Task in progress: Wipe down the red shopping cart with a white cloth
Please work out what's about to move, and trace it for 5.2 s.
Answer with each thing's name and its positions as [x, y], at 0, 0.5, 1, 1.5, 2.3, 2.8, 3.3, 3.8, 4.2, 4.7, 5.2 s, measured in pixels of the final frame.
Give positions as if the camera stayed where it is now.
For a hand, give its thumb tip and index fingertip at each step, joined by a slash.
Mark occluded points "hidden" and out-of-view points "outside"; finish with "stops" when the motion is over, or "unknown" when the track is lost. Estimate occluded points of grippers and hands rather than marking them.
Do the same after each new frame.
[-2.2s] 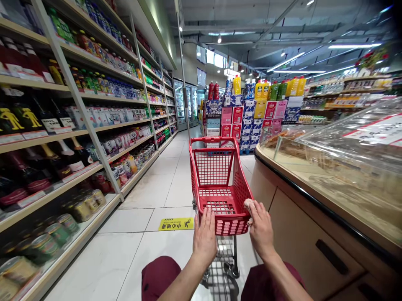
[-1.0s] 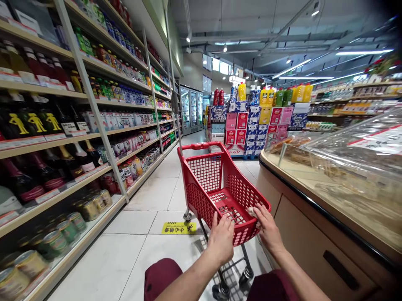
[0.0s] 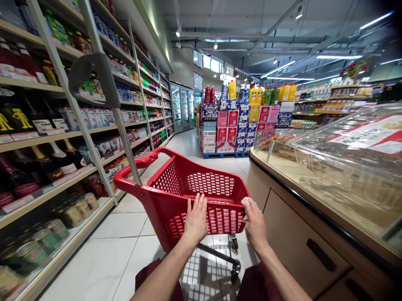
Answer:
red shopping cart: [192, 201] [194, 201] [199, 203] [202, 205] [199, 208] [195, 206] [199, 203] [193, 200] stops
white cloth: [246, 201] [219, 198] [233, 198] [227, 198] [184, 196] [172, 192] [221, 195] [242, 198] [237, 199] [247, 225] [233, 205]
left hand: [206, 221]/[206, 199] [205, 219]/[205, 200] [195, 216]/[194, 196] [198, 221]/[198, 200] [148, 211]/[151, 190] [150, 211]/[152, 190] [185, 209]/[190, 195] [197, 217]/[199, 199] [198, 220]/[199, 201] [198, 220]/[199, 200] [194, 219]/[196, 198]
right hand: [250, 217]/[244, 200] [231, 213]/[222, 199] [238, 211]/[229, 196] [229, 208]/[221, 194] [189, 207]/[181, 194] [183, 210]/[174, 195] [224, 207]/[215, 193] [244, 211]/[239, 195] [244, 213]/[237, 198] [254, 238]/[246, 222] [240, 232]/[233, 218]

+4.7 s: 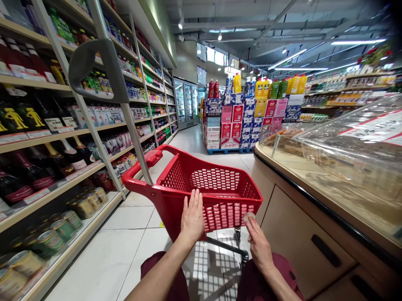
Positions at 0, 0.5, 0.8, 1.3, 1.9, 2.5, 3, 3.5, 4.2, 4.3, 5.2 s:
white cloth: [249, 217] [235, 198] [221, 207] [206, 204] [183, 197] [154, 213] [177, 193] [201, 214] [228, 217] [231, 203] [253, 212]
left hand: [199, 212]/[201, 193] [196, 210]/[198, 191] [189, 213]/[194, 193] [178, 211]/[181, 190] [160, 210]/[166, 191] [139, 199]/[145, 182] [152, 205]/[158, 185] [174, 205]/[180, 188] [206, 209]/[211, 193] [210, 208]/[215, 193] [224, 211]/[227, 195]
right hand: [255, 231]/[247, 215] [241, 224]/[234, 210] [229, 225]/[220, 213] [214, 223]/[203, 214] [193, 223]/[183, 213] [161, 221]/[146, 214] [185, 216]/[173, 207] [209, 220]/[197, 211] [237, 223]/[225, 213] [239, 220]/[230, 208] [263, 224]/[251, 212]

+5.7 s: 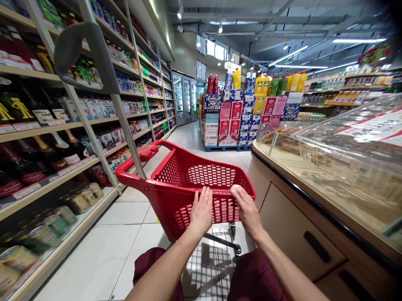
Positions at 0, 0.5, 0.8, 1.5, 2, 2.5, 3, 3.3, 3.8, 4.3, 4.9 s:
red shopping cart: [190, 191] [188, 194] [190, 191] [190, 194] [192, 197] [192, 199] [190, 201] [190, 202] [189, 202] [190, 198] [194, 193]
white cloth: [236, 190] [250, 193] [244, 192] [240, 193] [228, 192] [197, 192] [190, 191] [189, 193] [178, 189] [177, 186] [218, 188]
left hand: [210, 211]/[212, 193] [211, 212]/[212, 193] [211, 213]/[212, 194] [197, 215]/[199, 195] [188, 214]/[189, 193] [180, 213]/[182, 192] [169, 212]/[173, 191] [134, 200]/[139, 180] [136, 203]/[143, 181] [138, 201]/[143, 180] [183, 206]/[188, 190]
right hand: [244, 206]/[236, 192] [249, 207]/[241, 190] [248, 206]/[238, 191] [243, 206]/[233, 191] [232, 204]/[222, 190] [208, 206]/[196, 193] [200, 207]/[189, 193] [194, 202]/[185, 190] [182, 200]/[172, 186] [187, 200]/[178, 186] [216, 200]/[209, 186]

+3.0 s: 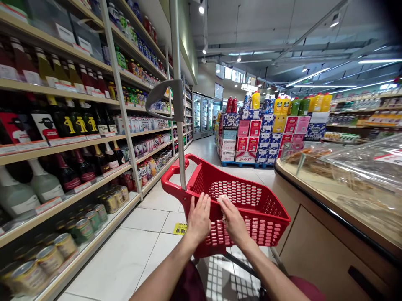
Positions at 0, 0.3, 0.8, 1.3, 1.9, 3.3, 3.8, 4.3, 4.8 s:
white cloth: [222, 199] [221, 200] [212, 195] [210, 192] [248, 199] [279, 205] [243, 200] [259, 202] [270, 203]
left hand: [205, 215]/[208, 197] [176, 200]/[180, 184] [178, 203]/[184, 185] [179, 201]/[184, 183] [216, 212]/[219, 198] [230, 221]/[232, 202] stops
right hand: [232, 216]/[221, 200] [226, 209]/[217, 197] [216, 206]/[207, 192] [220, 207]/[211, 193] [246, 211]/[239, 197] [275, 215]/[265, 199] [255, 214]/[244, 201] [265, 216]/[254, 201] [271, 215]/[260, 201]

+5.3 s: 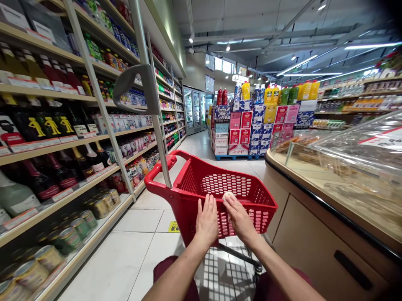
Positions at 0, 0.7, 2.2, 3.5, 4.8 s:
white cloth: [227, 196] [212, 195] [156, 155] hidden [225, 204]
left hand: [214, 217]/[215, 199] [196, 214]/[199, 195] [161, 206]/[168, 185] [160, 204]/[168, 184] [202, 209]/[207, 194]
right hand: [241, 211]/[228, 198] [222, 207]/[211, 194] [171, 170]/[154, 166] unknown

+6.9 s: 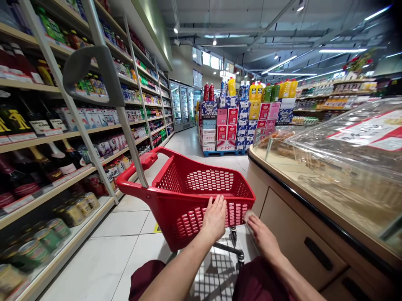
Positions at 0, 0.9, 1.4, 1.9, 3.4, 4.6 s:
white cloth: [249, 216] [234, 197] [249, 198] [225, 199] [249, 202] [240, 199]
left hand: [222, 219]/[224, 200] [210, 224]/[210, 201] [210, 227]/[210, 203] [208, 228]/[209, 203] [197, 224]/[200, 202] [199, 223]/[200, 202]
right hand: [257, 224]/[246, 215] [243, 210]/[230, 197] [251, 211]/[240, 198] [237, 213]/[224, 200] [248, 214]/[238, 200] [245, 212]/[233, 199]

